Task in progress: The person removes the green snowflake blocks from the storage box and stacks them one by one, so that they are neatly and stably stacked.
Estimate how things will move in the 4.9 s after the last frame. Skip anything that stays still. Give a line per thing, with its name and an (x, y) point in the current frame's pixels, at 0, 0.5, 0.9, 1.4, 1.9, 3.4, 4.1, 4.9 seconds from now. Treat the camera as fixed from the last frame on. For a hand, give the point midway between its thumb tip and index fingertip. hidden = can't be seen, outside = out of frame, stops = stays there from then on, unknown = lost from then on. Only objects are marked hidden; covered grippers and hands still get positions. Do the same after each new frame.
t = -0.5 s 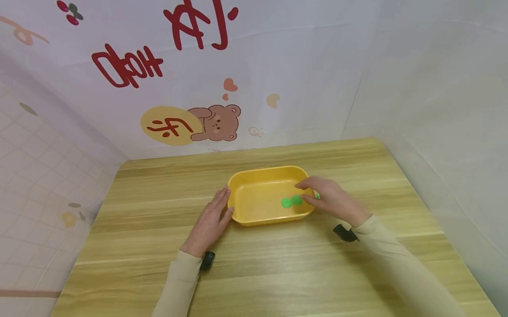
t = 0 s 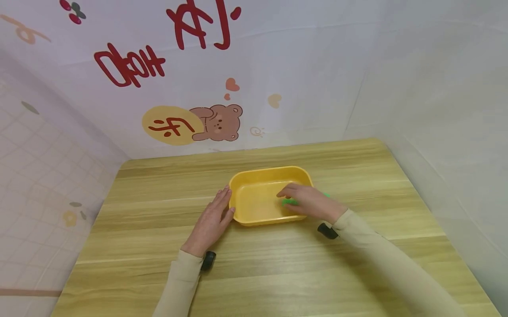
green snowflake block: (287, 202) (279, 204) (278, 204) (279, 205) (277, 203) (305, 193) (322, 191) (325, 195)
right hand: (283, 203) (275, 206) (278, 205) (280, 208) (279, 206) (308, 195) (324, 195) (328, 197)

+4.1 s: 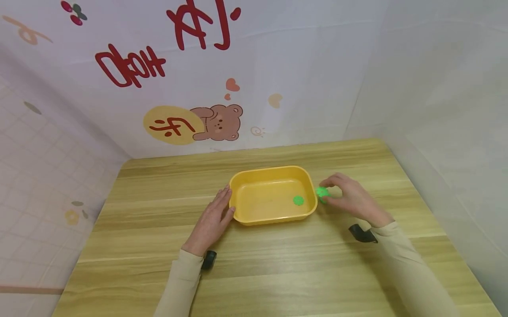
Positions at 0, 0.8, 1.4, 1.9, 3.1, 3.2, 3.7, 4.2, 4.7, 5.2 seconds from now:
green snowflake block: (298, 201) (298, 201) (298, 201) (298, 201) (298, 201) (298, 201) (285, 202) (279, 201) stops
right hand: (324, 195) (328, 197) (327, 199) (327, 198) (289, 197) (287, 198) (277, 203) stops

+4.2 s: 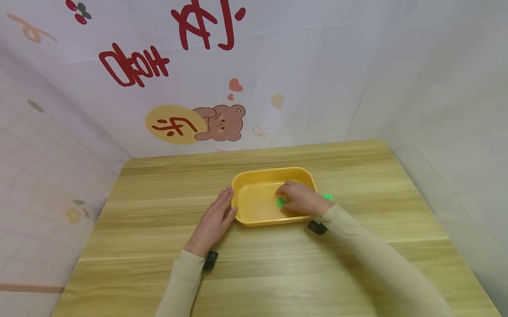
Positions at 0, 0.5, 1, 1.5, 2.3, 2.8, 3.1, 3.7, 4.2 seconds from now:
green snowflake block: (281, 203) (281, 204) (280, 202) (286, 198) (306, 194) (318, 193) (323, 192) (328, 194) hidden
right hand: (280, 203) (281, 206) (280, 205) (287, 201) (306, 197) (318, 195) (324, 194) (329, 195) unknown

